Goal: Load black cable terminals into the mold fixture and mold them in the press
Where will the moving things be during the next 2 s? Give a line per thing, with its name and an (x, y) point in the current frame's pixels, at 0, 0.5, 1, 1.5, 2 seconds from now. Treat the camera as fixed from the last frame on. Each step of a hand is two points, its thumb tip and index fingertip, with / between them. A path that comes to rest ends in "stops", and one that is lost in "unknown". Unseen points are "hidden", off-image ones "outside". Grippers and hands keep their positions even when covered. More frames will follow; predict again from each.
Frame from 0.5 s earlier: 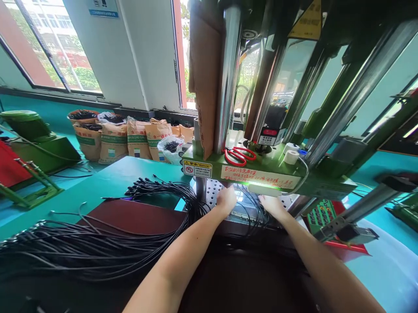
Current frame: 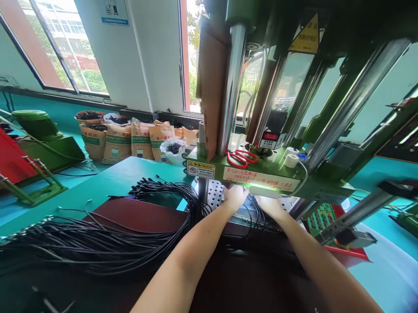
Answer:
right hand: (258, 193)/(253, 191) (254, 193)/(250, 193) (242, 196)/(246, 200) (244, 191)/(245, 190) unknown

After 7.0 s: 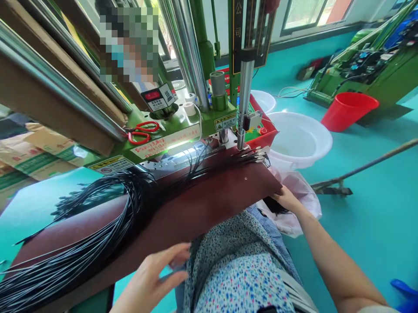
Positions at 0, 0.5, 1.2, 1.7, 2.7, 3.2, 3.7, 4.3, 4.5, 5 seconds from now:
bunch of black cables with metal terminals: (238, 160) (234, 160) (241, 184) (244, 194) (240, 160) (240, 158) (243, 176) (239, 215) (244, 208) (239, 208)
left hand: (183, 264)/(185, 244) (220, 166)/(217, 166) (223, 196)/(220, 202) (233, 208)/(231, 217) (236, 164)/(239, 164) (237, 167)/(237, 164) (231, 187)/(229, 190) (244, 237)/(247, 229) (252, 207)/(254, 220) (250, 193)/(252, 206)

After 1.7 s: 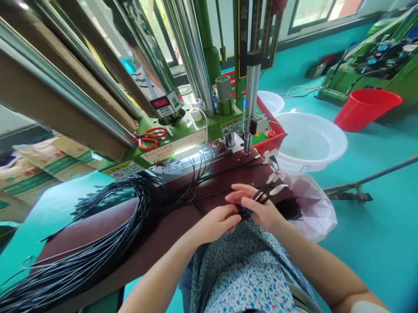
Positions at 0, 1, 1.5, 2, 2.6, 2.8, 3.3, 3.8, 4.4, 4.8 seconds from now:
bunch of black cables with metal terminals: (251, 202) (247, 165) (247, 163) (250, 182) (246, 224) (252, 216) (246, 217) (220, 199) (237, 201) (236, 201)
left hand: (240, 216)/(237, 225) (242, 170)/(245, 170) (244, 173)/(243, 170) (237, 194)/(235, 197) (252, 250)/(254, 240) (259, 217)/(261, 230) (257, 201)/(260, 215) (224, 188)/(223, 195) (248, 196)/(244, 201) (244, 196)/(241, 202)
right hand: (243, 200)/(235, 188) (261, 161)/(267, 161) unknown

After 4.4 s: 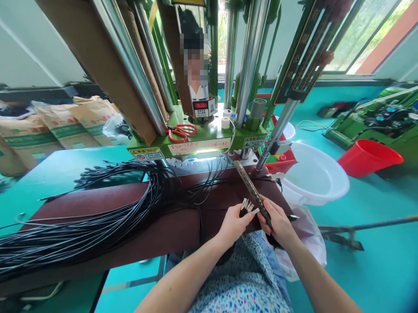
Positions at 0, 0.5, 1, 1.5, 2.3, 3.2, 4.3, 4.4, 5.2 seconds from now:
slotted metal fixture bar: (251, 188) (247, 191) (253, 194) (247, 195) (243, 197) (244, 196) (241, 199) stops
bunch of black cables with metal terminals: (244, 213) (243, 213) (242, 207) (239, 208) (236, 210) (234, 215) (229, 222) stops
left hand: (258, 211)/(251, 215) (254, 210)/(248, 215) (255, 204)/(248, 209) (252, 203)/(246, 210) (245, 202)/(241, 208) (242, 194)/(232, 211) (231, 193)/(226, 210) (223, 187)/(224, 201) (224, 190)/(221, 201)
right hand: (263, 201)/(254, 194) (257, 206)/(251, 197) (261, 204)/(256, 194) (257, 207)/(251, 196) (255, 209)/(249, 199) (259, 208)/(251, 199) (257, 212)/(249, 203) stops

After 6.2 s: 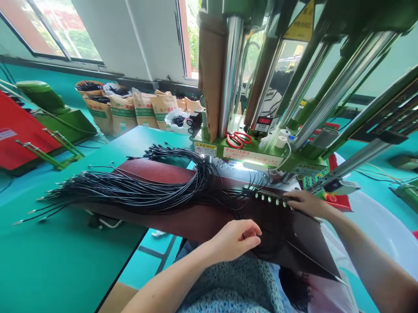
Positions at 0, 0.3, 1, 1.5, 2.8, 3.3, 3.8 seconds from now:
slotted metal fixture bar: (269, 195) (255, 188) (265, 188) stops
bunch of black cables with metal terminals: (268, 217) (258, 209) (265, 208) (267, 207) (264, 205) stops
left hand: (259, 240)/(263, 238) (242, 234)/(246, 235) (261, 177)/(256, 179) (263, 179)/(262, 181) (261, 179)/(259, 179) stops
right hand: (287, 202)/(282, 199) (271, 189)/(266, 188) (284, 192)/(277, 191) (283, 191)/(277, 190) (259, 150)/(260, 147) (252, 150)/(253, 146) (372, 267)/(375, 260)

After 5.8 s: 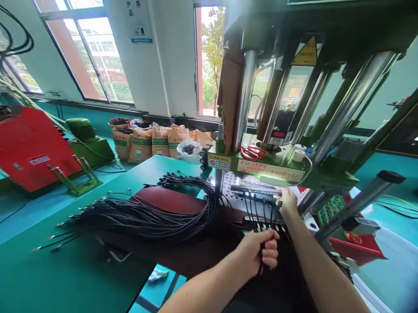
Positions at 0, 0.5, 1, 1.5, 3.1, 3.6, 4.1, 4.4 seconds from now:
slotted metal fixture bar: (255, 191) (257, 203) (249, 203) (258, 207) stops
slotted metal fixture bar: (261, 221) (261, 221) (261, 221) (269, 222) (266, 189) (259, 190) hidden hidden
bunch of black cables with metal terminals: (263, 228) (169, 176) (182, 182) (185, 181) stops
bunch of black cables with metal terminals: (281, 243) (281, 243) (281, 243) (274, 248) (270, 211) (264, 209) stops
left hand: (274, 233)/(276, 239) (170, 168)/(172, 174) (194, 176)/(189, 182) (279, 279)/(267, 266) (268, 194)/(269, 199) (249, 190)/(248, 186) (253, 185)/(251, 186) (250, 187)/(252, 188)
right hand: (280, 185)/(279, 191) (280, 199)/(277, 201) (273, 212)/(270, 211) (295, 230)/(286, 228) unknown

